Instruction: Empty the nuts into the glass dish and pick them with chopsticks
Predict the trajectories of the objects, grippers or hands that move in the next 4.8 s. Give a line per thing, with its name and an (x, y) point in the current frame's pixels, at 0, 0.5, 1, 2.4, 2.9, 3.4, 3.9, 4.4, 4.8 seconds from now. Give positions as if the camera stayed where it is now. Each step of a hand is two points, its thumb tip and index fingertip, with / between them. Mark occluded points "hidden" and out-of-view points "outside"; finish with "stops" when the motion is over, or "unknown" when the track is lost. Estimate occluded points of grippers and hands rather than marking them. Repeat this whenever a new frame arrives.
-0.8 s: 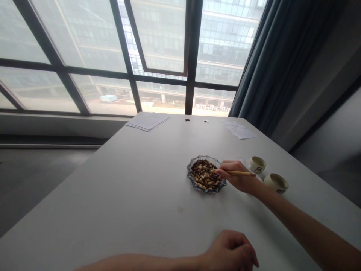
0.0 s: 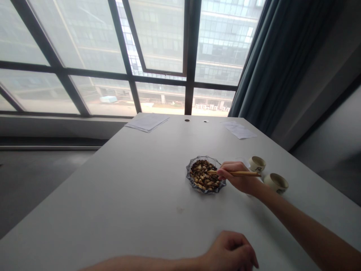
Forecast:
pair of wooden chopsticks: (234, 173) (239, 173) (237, 172) (243, 172) (240, 173) (242, 174) (240, 174) (309, 172) (350, 212)
left hand: (257, 249)/(253, 266) (256, 247)/(252, 265) (256, 247)/(252, 266) (252, 244)/(246, 260) (250, 242)/(246, 261) (251, 241)/(247, 260) (250, 242)/(246, 260) (253, 242)/(250, 263) (253, 242)/(248, 259)
right hand: (218, 170)/(221, 180) (224, 170)/(225, 180) (220, 170)/(221, 179) (225, 166)/(228, 177) (224, 166)/(224, 176) (225, 167)/(225, 177) (225, 166)/(225, 176) (287, 157)/(278, 163) (326, 190)/(318, 193)

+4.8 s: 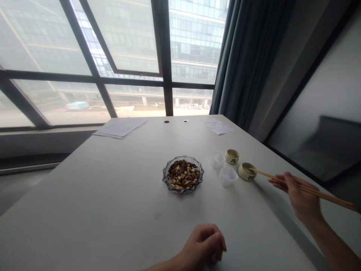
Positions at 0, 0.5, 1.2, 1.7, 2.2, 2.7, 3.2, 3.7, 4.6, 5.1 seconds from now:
pair of wooden chopsticks: (300, 187) (312, 197) (297, 205) (217, 166) (205, 165) (209, 159) (207, 162) (209, 165) (255, 158) (225, 176)
left hand: (224, 234)/(222, 250) (223, 234)/(220, 248) (224, 232)/(221, 244) (228, 238)/(224, 251) (219, 233)/(219, 251) (216, 231)/(216, 251) (216, 231)/(218, 250) (216, 231)/(218, 251) (217, 231)/(218, 249) (218, 232)/(218, 248)
right hand: (282, 172)/(278, 176) (292, 180)/(286, 183) (275, 186)/(267, 188) (202, 163)/(206, 177) (191, 168)/(196, 175) (194, 158)/(196, 167) (190, 162)/(195, 171) (193, 168)/(199, 177) (232, 155)/(231, 165) (211, 169)/(209, 179)

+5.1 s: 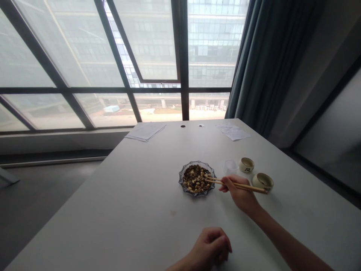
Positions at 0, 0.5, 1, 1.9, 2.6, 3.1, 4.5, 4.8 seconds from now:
pair of wooden chopsticks: (236, 185) (231, 188) (234, 190) (230, 189) (323, 200) (322, 211) (309, 229) (295, 227)
left hand: (227, 236)/(227, 250) (228, 238)/(228, 252) (229, 239)/(228, 252) (229, 239)/(228, 252) (229, 240)/(227, 251) (229, 238)/(226, 250) (234, 242)/(232, 250) (234, 242)/(232, 251)
right hand: (222, 177)/(221, 185) (219, 180)/(216, 184) (221, 182)/(219, 187) (218, 181)/(215, 186) (307, 182)/(297, 185) (307, 193)/(299, 196) (291, 207)/(280, 207) (275, 208)/(266, 209)

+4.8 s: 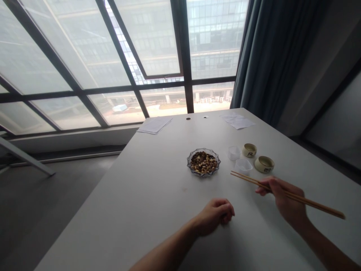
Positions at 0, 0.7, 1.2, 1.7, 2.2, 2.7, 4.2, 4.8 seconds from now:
pair of wooden chopsticks: (285, 193) (225, 166) (224, 168) (228, 169) (226, 171) (225, 170) (221, 168) (225, 163)
right hand: (270, 179)/(262, 182) (214, 160)/(212, 166) (214, 161)/(213, 167) (216, 163)/(215, 168) (214, 165)/(213, 171) (213, 164)/(213, 170) (208, 164)/(210, 173) (213, 159)/(214, 168)

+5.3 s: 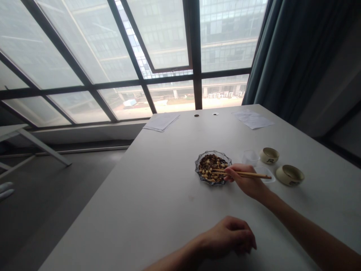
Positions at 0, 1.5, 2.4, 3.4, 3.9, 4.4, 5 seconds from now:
pair of wooden chopsticks: (241, 174) outside (242, 176) (299, 178) (317, 176) outside outside
dark sunflower seed: hidden hidden hidden (237, 162) (264, 176) stops
left hand: (254, 236)/(253, 246) (253, 232)/(247, 241) (253, 235)/(250, 244) stops
right hand: (226, 169)/(226, 177) (352, 186)/(340, 190) (229, 170)/(230, 181) (282, 165)/(271, 169) (300, 162)/(287, 166) (358, 172)/(343, 177) (324, 174)/(322, 176)

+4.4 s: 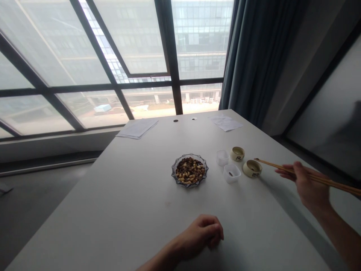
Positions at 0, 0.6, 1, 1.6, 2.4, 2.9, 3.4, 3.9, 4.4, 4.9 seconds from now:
pair of wooden chopsticks: (308, 175) (297, 173) (293, 189) (296, 194) (255, 168) (259, 151) (249, 190) (235, 213) (237, 218) (243, 221)
dark sunflower seed: (231, 174) (231, 174) (231, 174) (231, 174) (230, 173) (225, 152) (220, 158) stops
left hand: (221, 228)/(220, 238) (221, 228)/(220, 238) (221, 227)/(220, 238) (221, 229)/(220, 238) (220, 229)/(221, 240) (221, 229)/(221, 239) (218, 219)/(222, 207) (215, 208)/(219, 206) (217, 210)/(219, 205) (223, 215)/(226, 219)
right hand: (291, 161)/(284, 166) (272, 165)/(272, 167) (273, 180)/(273, 181) (273, 184)/(272, 183) (239, 164)/(240, 172) (243, 146)/(242, 151) (238, 180)/(234, 184) (233, 201)/(223, 208) (242, 208)/(231, 212) (242, 207)/(232, 213)

